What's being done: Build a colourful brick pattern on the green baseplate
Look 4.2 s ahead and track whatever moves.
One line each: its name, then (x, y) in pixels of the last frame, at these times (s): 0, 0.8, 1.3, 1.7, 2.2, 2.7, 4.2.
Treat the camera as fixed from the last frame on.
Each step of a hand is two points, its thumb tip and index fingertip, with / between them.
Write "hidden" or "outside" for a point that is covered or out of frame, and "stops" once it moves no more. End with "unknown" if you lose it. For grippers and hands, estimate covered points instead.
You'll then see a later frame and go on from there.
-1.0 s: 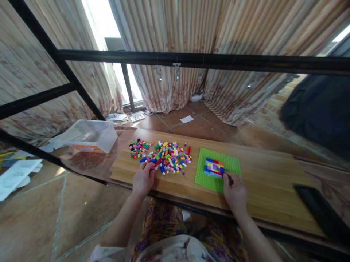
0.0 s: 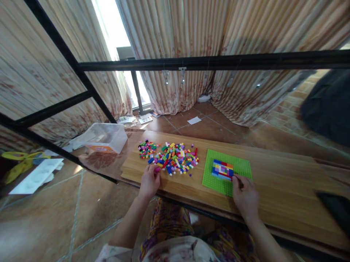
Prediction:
small purple brick: (157, 170) (191, 171) (213, 171) (215, 172) (216, 172) (216, 171) hidden
left hand: (158, 172)/(160, 169) (207, 175)/(210, 177) (216, 172)/(213, 173) (217, 172)/(213, 175) (217, 172)/(215, 173) (216, 170)/(214, 172) (147, 144)/(143, 140)
right hand: (235, 178)/(234, 177) (236, 177)/(232, 175) (236, 176)/(232, 175) (236, 176)/(232, 175) (236, 177)/(232, 175) (236, 176)/(231, 175) (188, 151)/(193, 146)

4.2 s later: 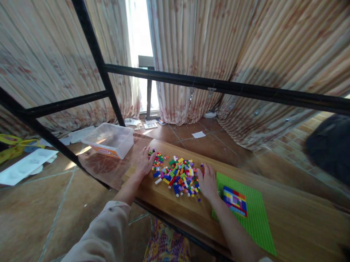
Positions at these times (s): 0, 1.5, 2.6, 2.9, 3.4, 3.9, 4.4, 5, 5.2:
yellow brick: hidden (180, 160) (242, 190) (228, 186) (228, 189) stops
left hand: (154, 154)/(150, 149) (161, 174)/(155, 165) (160, 172)/(155, 166) stops
right hand: (199, 170)/(202, 165) (179, 161)/(176, 159) (243, 192)/(238, 186) (227, 188)/(225, 184) (230, 190)/(228, 184) (227, 191)/(224, 186) (225, 191)/(223, 187) (234, 191)/(231, 183) (240, 188)/(236, 183)

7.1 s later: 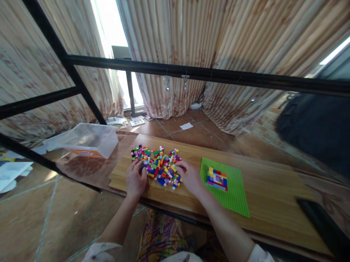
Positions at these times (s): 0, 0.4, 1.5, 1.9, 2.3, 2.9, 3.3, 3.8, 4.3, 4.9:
tiny brick: (176, 164) (223, 168) (215, 169) (214, 170) (215, 171) hidden hidden hidden hidden hidden
right hand: (177, 167)/(174, 168) (223, 170)/(219, 169) (216, 168)/(213, 171) (216, 168)/(212, 172) (229, 169)/(222, 167) (187, 180)/(183, 178) (183, 174)/(179, 173) (173, 172)/(167, 173) (171, 170)/(168, 172) (224, 174)/(220, 171)

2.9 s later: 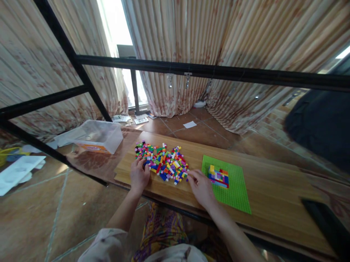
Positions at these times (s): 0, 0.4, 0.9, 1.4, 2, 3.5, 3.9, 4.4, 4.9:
right hand: (189, 176)/(184, 174) (184, 170)/(180, 170) (175, 168)/(169, 169) (173, 166)/(170, 168) (225, 171)/(221, 168) (221, 170)/(218, 170) (221, 171)/(221, 168) (184, 177)/(181, 174) (166, 189)/(160, 187)

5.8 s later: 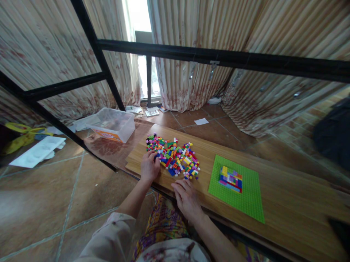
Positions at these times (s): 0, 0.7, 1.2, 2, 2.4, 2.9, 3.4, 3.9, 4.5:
blue brick: hidden hidden hidden hidden hidden (200, 178) (226, 176) (224, 175) (223, 175)
right hand: (175, 189)/(170, 186) (175, 180)/(170, 176) (175, 178)/(171, 173) (168, 172)/(166, 172) (171, 175)/(166, 174) (203, 181)/(198, 174) (228, 177)/(226, 173) (222, 174)/(223, 173) (224, 178)/(222, 174)

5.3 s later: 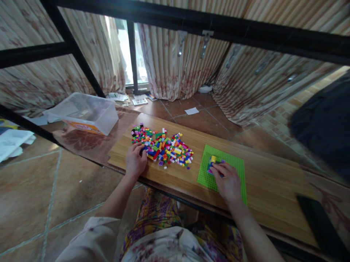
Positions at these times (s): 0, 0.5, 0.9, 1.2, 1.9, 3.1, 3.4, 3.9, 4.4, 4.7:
small yellow brick: hidden hidden hidden hidden hidden (187, 197) (192, 197) (217, 194) (224, 183) (217, 173)
small white brick: hidden hidden hidden hidden hidden hidden (190, 203) (177, 194) (170, 171) (170, 168)
left hand: (145, 150)/(146, 147) (145, 150)/(146, 147) (144, 150)/(146, 147) (144, 151)/(146, 147) (144, 150)/(146, 147) (190, 198)/(185, 202) (192, 198)/(187, 203) (181, 190)/(175, 191) (172, 173)/(170, 170) (170, 170)/(169, 169)
right hand: (212, 168)/(211, 166) (215, 170)/(214, 165) (194, 171)/(192, 167) (184, 160)/(181, 157) (180, 152)/(178, 148) (185, 201)/(179, 198) (190, 198)/(187, 194) (215, 195)/(212, 188) (228, 185)/(222, 183) (221, 174)/(215, 176)

